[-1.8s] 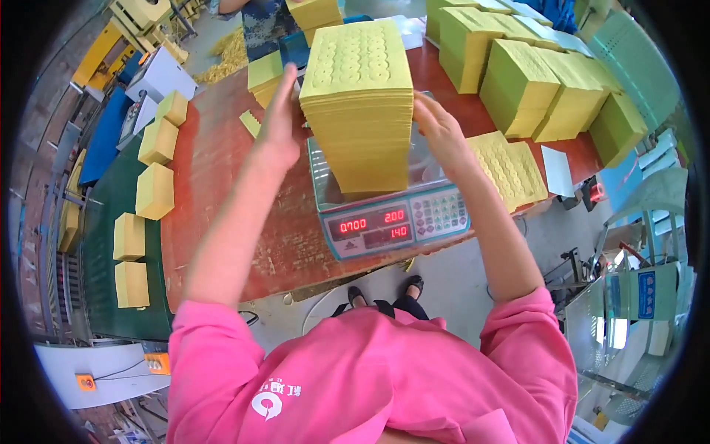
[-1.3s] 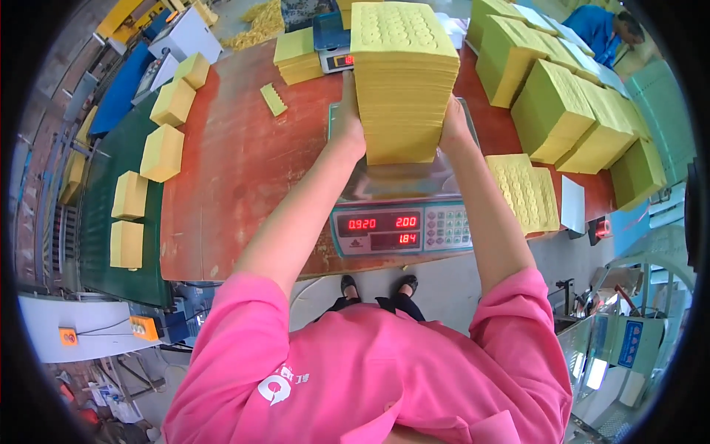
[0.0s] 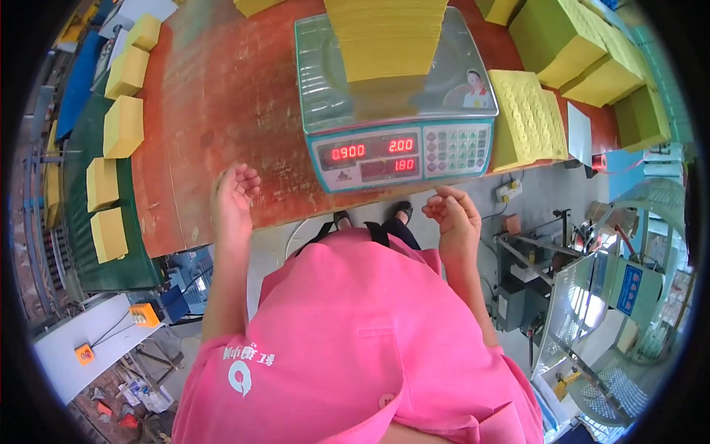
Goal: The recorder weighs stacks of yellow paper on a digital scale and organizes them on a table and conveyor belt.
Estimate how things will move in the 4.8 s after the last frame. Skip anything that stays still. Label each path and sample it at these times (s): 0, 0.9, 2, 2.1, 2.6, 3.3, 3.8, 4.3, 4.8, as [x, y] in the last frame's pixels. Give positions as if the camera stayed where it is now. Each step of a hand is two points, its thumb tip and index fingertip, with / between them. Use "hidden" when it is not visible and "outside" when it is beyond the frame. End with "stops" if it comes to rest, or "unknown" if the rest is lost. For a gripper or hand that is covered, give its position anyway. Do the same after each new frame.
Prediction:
tall yellow paper stack: [386, 33] [344, 48] [597, 117] [600, 116] [613, 121] [639, 118] hidden hidden hidden
left hand: [229, 168]/[241, 166] outside/[318, 8] [628, 110]/[619, 117] [631, 115]/[620, 118] [639, 124]/[623, 121] [644, 138]/[625, 120] [219, 206]/[237, 192] [126, 292]/[132, 287] [105, 231]/[110, 236]
right hand: [450, 199]/[441, 190] [431, 131]/[425, 104] [615, 179]/[607, 167] [615, 172]/[607, 162] [609, 169]/[609, 168] [608, 163]/[608, 159] [373, 202]/[364, 202] [236, 257]/[231, 259] [213, 280]/[214, 279]

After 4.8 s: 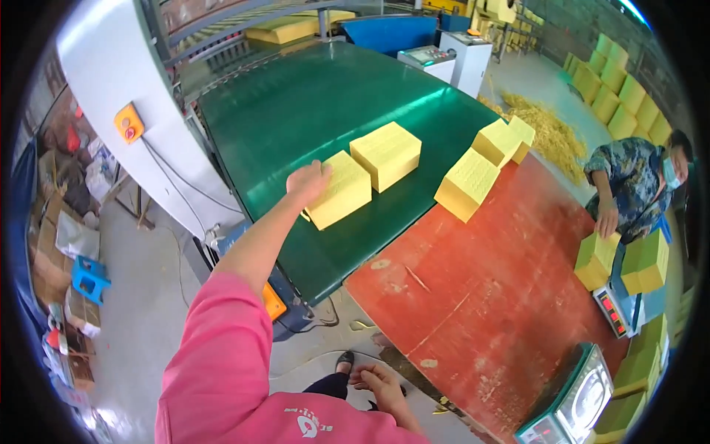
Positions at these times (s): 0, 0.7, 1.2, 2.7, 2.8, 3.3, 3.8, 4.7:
yellow paper block: [336, 190] [436, 359] [608, 390] [595, 397] stops
yellow paper block: [386, 155] [386, 155] [386, 155] [395, 253] [421, 306] [490, 407] [489, 426] [626, 387]
left hand: [328, 169]/[317, 172] [432, 329]/[428, 326] [594, 402]/[598, 391] [386, 238]/[390, 229] [412, 294]/[420, 278] [441, 393]/[436, 376] [468, 430]/[473, 413] [641, 372]/[627, 365]
right hand: [363, 372]/[356, 367] [436, 415]/[454, 385] [595, 421]/[619, 408] [468, 370]/[480, 352] [484, 370]/[504, 349] [492, 415]/[513, 395] [503, 437]/[509, 417] [625, 400]/[618, 392]

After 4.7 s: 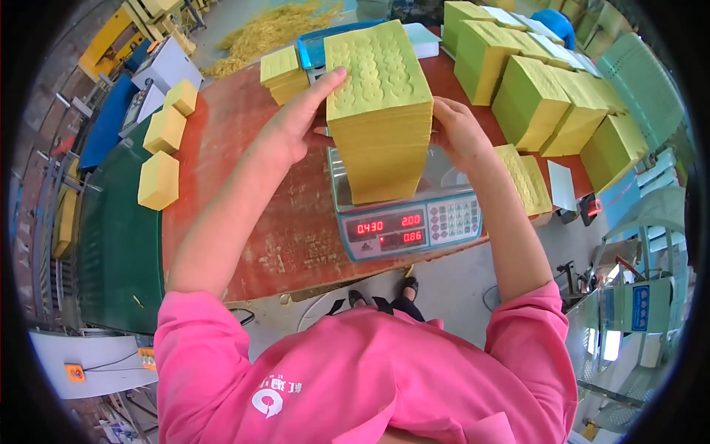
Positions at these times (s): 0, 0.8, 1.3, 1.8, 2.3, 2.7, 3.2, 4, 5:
yellow paper block: [378, 94] [383, 90] [378, 110] stops
thin sheaf of yellow paper: hidden hidden hidden hidden hidden [510, 174] [510, 181] [538, 182] [374, 53]
left hand: [340, 68]/[352, 85] [305, 116]/[327, 109] [218, 232]/[232, 229] [256, 199]/[278, 191] [381, 198]/[386, 174] [505, 224]/[519, 189] [496, 218]/[506, 186] [517, 193]/[498, 163] [330, 54]/[334, 71]
right hand: [426, 95]/[409, 102] [440, 101]/[425, 93] [483, 246]/[469, 238] [479, 239]/[467, 234] [477, 234]/[465, 230] [483, 263]/[475, 259] [530, 241]/[523, 236] [557, 208]/[549, 185] [415, 44]/[404, 48]

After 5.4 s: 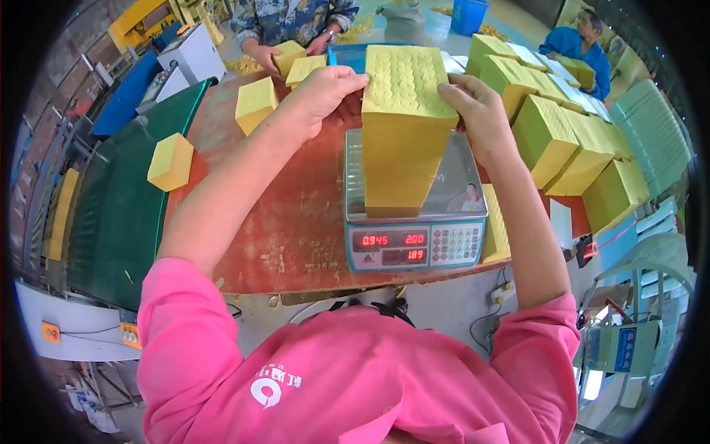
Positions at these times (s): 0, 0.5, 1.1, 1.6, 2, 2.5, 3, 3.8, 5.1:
yellow paper block: [406, 139] [406, 139] [406, 139] [406, 139] [406, 139] [406, 139] [406, 139] hidden [412, 109]
few yellow paper sheets: hidden hidden hidden hidden [417, 78] [415, 74] [451, 98] [509, 215] [506, 214]
left hand: [369, 76]/[367, 93] [271, 121]/[285, 140] [258, 130]/[274, 144] [321, 118]/[325, 114] [393, 104]/[391, 93] [390, 103]/[388, 94] [426, 128]/[428, 125] [365, 151]/[356, 113] [377, 58]/[387, 68]
right hand: [444, 86]/[441, 84] [510, 129]/[496, 124] [495, 157]/[481, 152] [491, 157]/[477, 154] [485, 168]/[473, 164] [483, 174]/[474, 169] [511, 171]/[492, 165] [528, 218]/[521, 206] [449, 87]/[448, 66]

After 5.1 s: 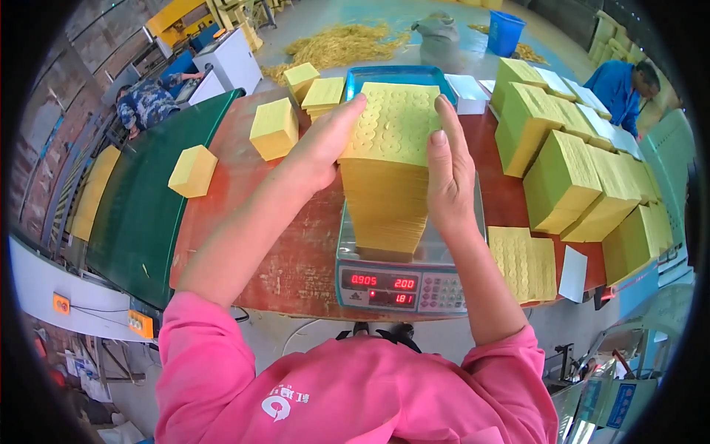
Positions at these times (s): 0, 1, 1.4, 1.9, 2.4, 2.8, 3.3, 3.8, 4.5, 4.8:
yellow paper block: [388, 229] [381, 226] [376, 238] [404, 259] [607, 290] [612, 283] [610, 255] [603, 258] stops
yellow paper block: [388, 161] [367, 177] [370, 180] [363, 204] [634, 264] [639, 248] [640, 241] stops
left hand: [363, 96]/[381, 104] [341, 144]/[352, 146] [334, 143]/[348, 152] [305, 167]/[333, 166] [612, 237]/[606, 247] [626, 238]/[613, 242] [632, 245]/[617, 234] [543, 264]/[533, 255] [168, 178]/[170, 180] [186, 161]/[184, 169]
right hand: [435, 133]/[444, 103] [428, 175]/[411, 172] [411, 278]/[411, 272] [428, 297]/[413, 287] [601, 306]/[589, 292] [607, 285]/[593, 279] [599, 294]/[593, 289] [509, 338]/[501, 335] [291, 328]/[286, 320] [285, 304]/[282, 298]

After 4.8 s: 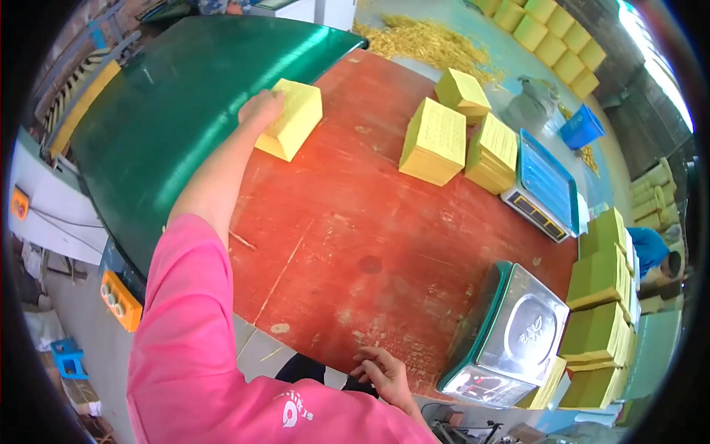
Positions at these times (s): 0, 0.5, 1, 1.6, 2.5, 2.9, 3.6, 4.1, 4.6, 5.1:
yellow paper block: [288, 119] [355, 263] [355, 364] [558, 326] [545, 344] stops
yellow paper block: [433, 142] [433, 142] [433, 142] [433, 142] [433, 142] [443, 161] [351, 350] [334, 360] [347, 371] [602, 369]
left hand: [276, 89]/[263, 95] [364, 246]/[345, 235] [338, 352]/[331, 340] [544, 320]/[548, 308] [414, 99]/[400, 110] [450, 150]/[450, 146] [281, 340]/[276, 315] [300, 368]/[315, 351] [306, 382]/[326, 367] [596, 355]/[592, 326]
right hand: [366, 363]/[360, 352] [357, 382]/[348, 368] [378, 414]/[367, 384] [547, 372]/[581, 352] [416, 365]/[420, 347] [405, 357]/[412, 339] [365, 366]/[391, 337] [354, 389]/[377, 368] [395, 397]/[401, 374] [589, 377]/[587, 349]

